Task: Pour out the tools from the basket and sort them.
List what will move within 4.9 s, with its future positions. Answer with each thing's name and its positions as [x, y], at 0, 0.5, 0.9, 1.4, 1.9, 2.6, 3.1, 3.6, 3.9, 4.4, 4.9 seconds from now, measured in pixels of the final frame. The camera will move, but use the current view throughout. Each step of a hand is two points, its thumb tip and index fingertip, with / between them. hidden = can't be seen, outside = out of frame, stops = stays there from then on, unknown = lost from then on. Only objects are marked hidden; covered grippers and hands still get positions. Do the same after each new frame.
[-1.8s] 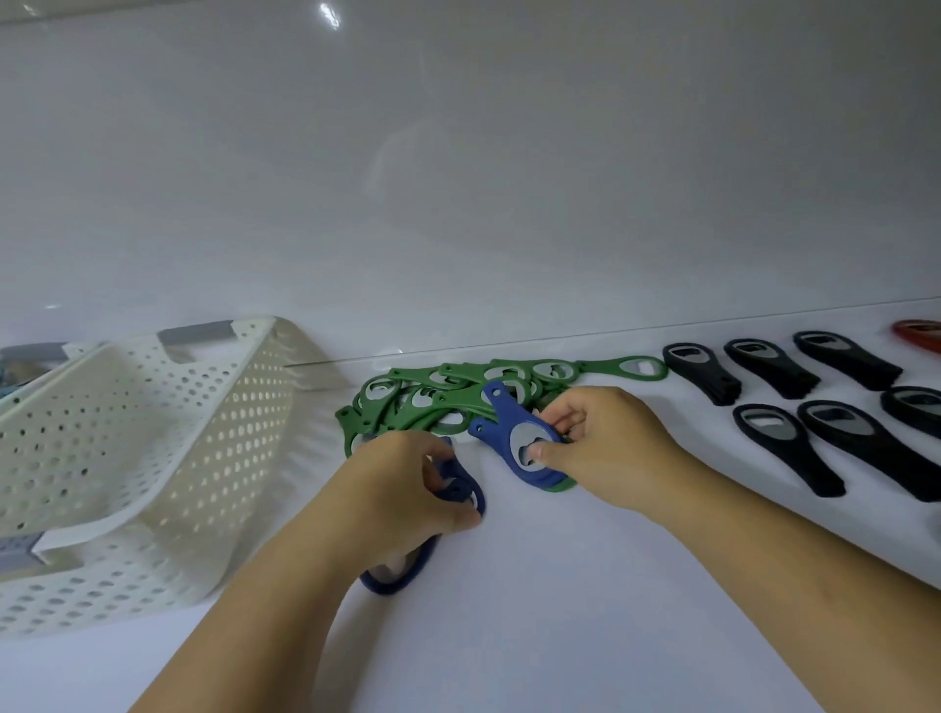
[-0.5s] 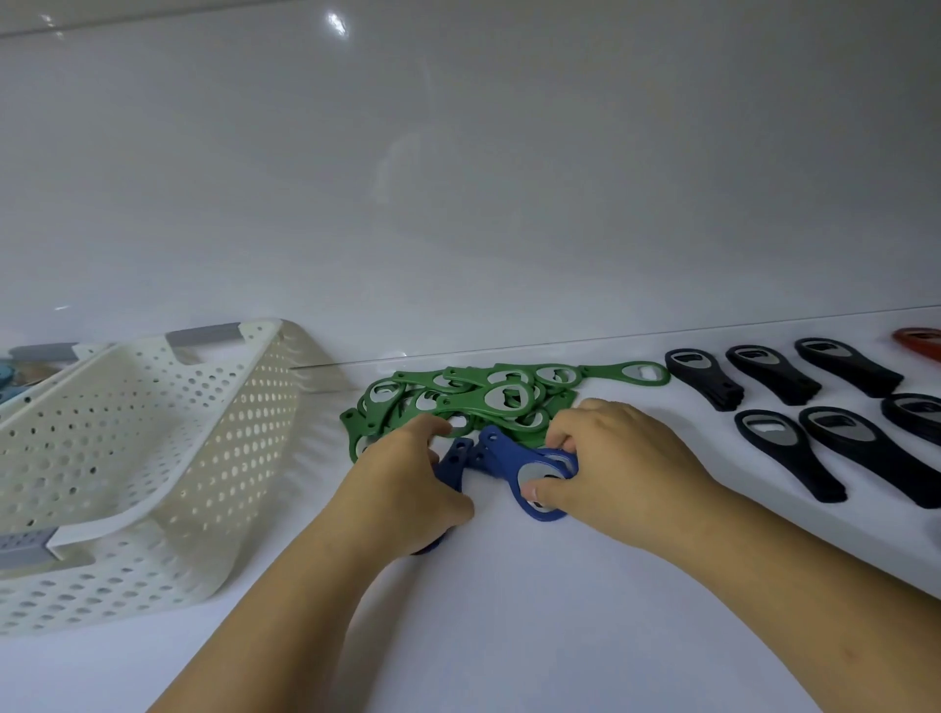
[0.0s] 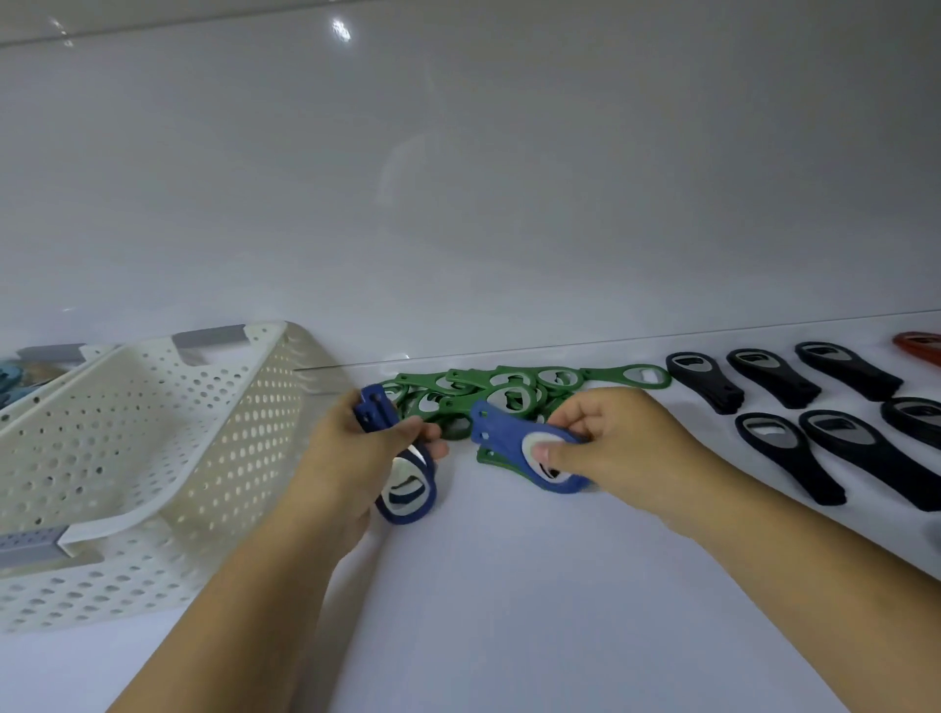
stack of blue bottle openers: [522, 445] [474, 465] [473, 431] [506, 481] [472, 541] [502, 461] [520, 477] [513, 476] [503, 455] [644, 573] outside
left hand: [421, 421]/[405, 410] [448, 374]/[484, 413] [429, 375]/[483, 396] [468, 406]/[539, 445] [541, 565]/[535, 536] [565, 470]/[544, 461] [556, 528]/[570, 426] [559, 537]/[571, 434] [570, 516]/[545, 408] [690, 701]/[651, 506] [682, 702]/[692, 623]
right hand: [525, 445]/[536, 437] [470, 469]/[499, 450] [502, 430]/[489, 426] [538, 448]/[526, 448] [498, 485]/[471, 468] [479, 542]/[488, 526] [490, 574]/[511, 528] [502, 561]/[536, 553] [505, 533]/[533, 523] [657, 649]/[777, 704] outside

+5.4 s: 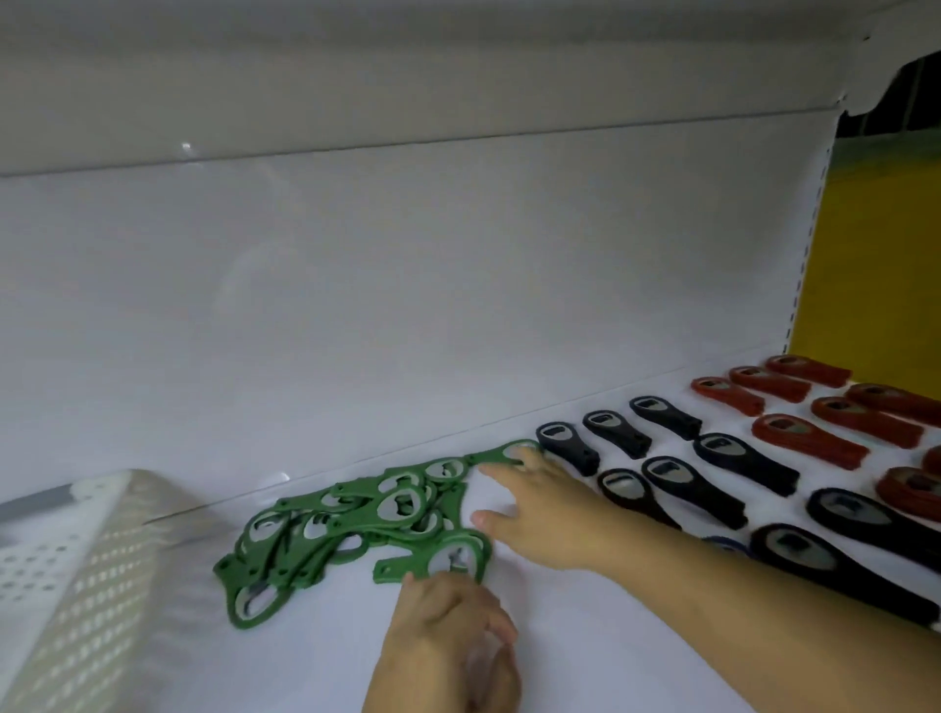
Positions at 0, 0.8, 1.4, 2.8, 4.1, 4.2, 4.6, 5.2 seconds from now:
stack of green bottle openers: [437, 559] [429, 562] [421, 566] [327, 561] [332, 539] [343, 535] [450, 544] [450, 561]
left hand: [499, 653]/[512, 623] [452, 579]/[430, 510] [426, 567]/[408, 566] [366, 513]/[343, 476] [373, 505]/[344, 462] [390, 505]/[359, 471] [483, 587]/[450, 460] [501, 598]/[477, 501]
right hand: [470, 507]/[480, 456] [464, 468]/[454, 466] [512, 417]/[503, 418] [452, 554]/[459, 539] [361, 607]/[371, 592] [361, 626]/[389, 622] [449, 618]/[468, 617] [453, 642]/[473, 639]

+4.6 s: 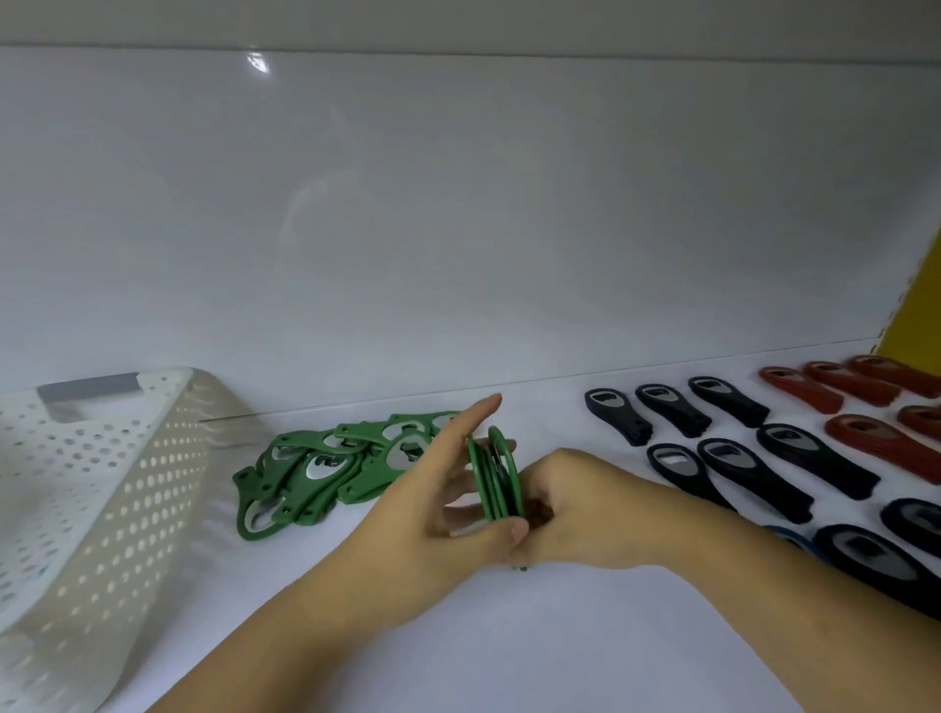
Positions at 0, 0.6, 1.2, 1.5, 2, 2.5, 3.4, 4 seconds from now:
stack of green bottle openers: [498, 485] [496, 502] [547, 427] [572, 420] stops
stack of green bottle openers: hidden hidden hidden hidden [409, 446] [400, 438] [364, 435] [328, 458]
left hand: [530, 532]/[511, 400] [549, 546]/[537, 446] [488, 493]/[471, 447] [343, 422]/[355, 415] [399, 482]/[410, 465] [388, 480]/[394, 455] [290, 371]/[309, 379] [371, 432]/[362, 398]
right hand: [486, 557]/[506, 559] [490, 580]/[510, 581] [546, 468]/[599, 456] [576, 443]/[596, 429] [405, 432]/[460, 432] [407, 448]/[427, 413] [401, 412]/[385, 412] [418, 479]/[451, 477]

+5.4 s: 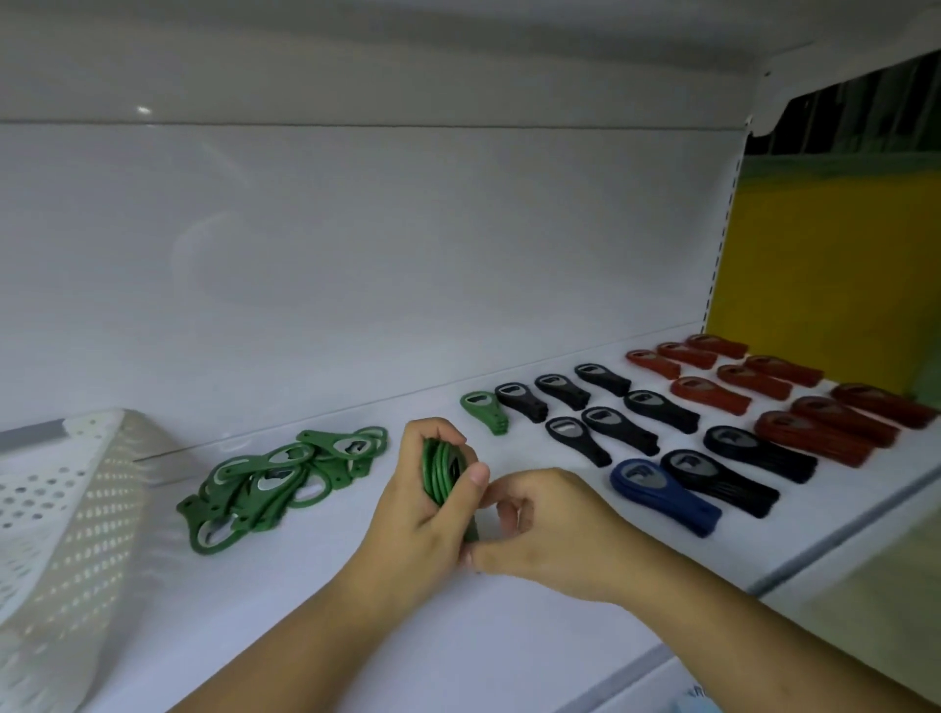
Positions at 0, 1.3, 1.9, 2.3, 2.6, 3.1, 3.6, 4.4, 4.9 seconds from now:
stack of green bottle openers: [447, 482] [537, 466] [531, 452] stops
stack of green bottle openers: [341, 450] [341, 450] [341, 450] [352, 438] [391, 391] [385, 461] [358, 482] [274, 466] [321, 468]
left hand: [482, 465]/[475, 449] [464, 502]/[481, 505] [383, 446]/[400, 446] [382, 450]/[403, 443] [364, 444]/[382, 441] [375, 436]/[417, 470] [384, 458]/[402, 435] [265, 419]/[288, 417] [322, 412]/[339, 410]
right hand: [454, 561]/[462, 521] [533, 490]/[565, 467] [370, 431]/[406, 423] [356, 455]/[366, 433] [380, 383]/[372, 373] [396, 466]/[395, 461] [425, 388]/[419, 392] [355, 470]/[339, 431] [386, 402]/[389, 425]

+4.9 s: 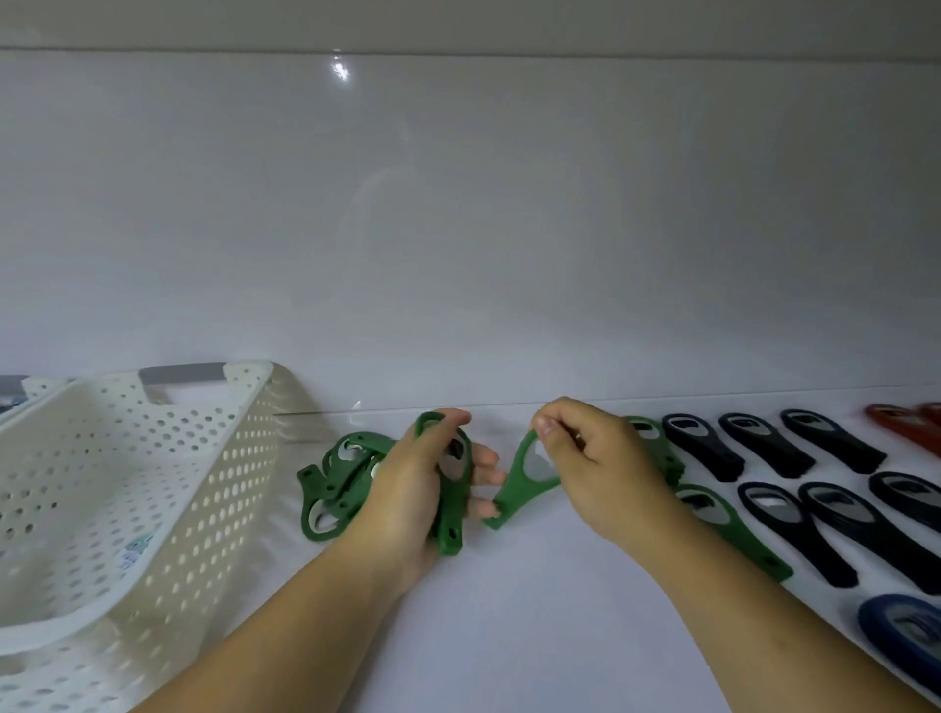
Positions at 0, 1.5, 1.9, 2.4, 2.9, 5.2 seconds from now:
stack of green bottle openers: [448, 482] [524, 477] [522, 472] [586, 527] outside [852, 657]
stack of green bottle openers: hidden hidden hidden [395, 478] [395, 478] [493, 402]
left hand: [460, 414]/[477, 414] [565, 512]/[558, 415] [562, 508]/[555, 426] [609, 545]/[556, 431] [602, 553]/[590, 514] [472, 416]/[457, 486]
right hand: [534, 417]/[534, 448] [495, 556]/[485, 512] [505, 549]/[530, 534] [576, 585]/[628, 599] outside [496, 421]/[466, 442]

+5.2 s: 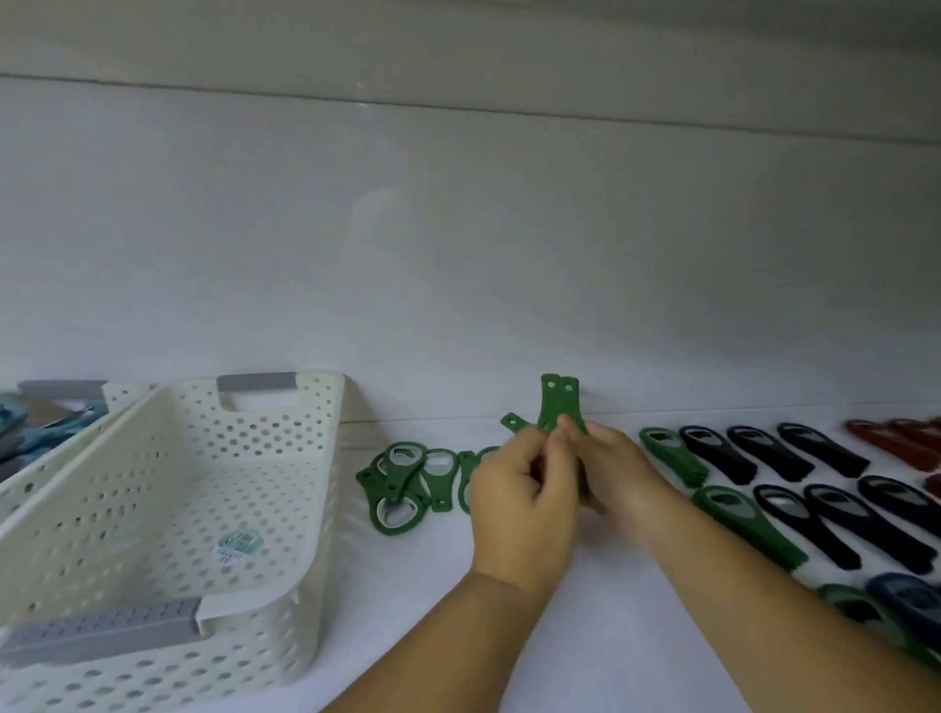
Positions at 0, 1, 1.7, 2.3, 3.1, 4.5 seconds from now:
stack of green bottle openers: [556, 412] [548, 474] [487, 474] [493, 490] [538, 460] [552, 483]
left hand: [563, 421]/[554, 481] [541, 454]/[570, 463] [524, 458]/[516, 429] [512, 433]/[510, 441] [602, 459]/[582, 426] [537, 432]/[538, 417]
right hand: [552, 429]/[524, 448] [564, 453]/[571, 437] [516, 498]/[505, 455] [596, 433]/[594, 437] [545, 531]/[539, 525] [558, 519]/[578, 524]

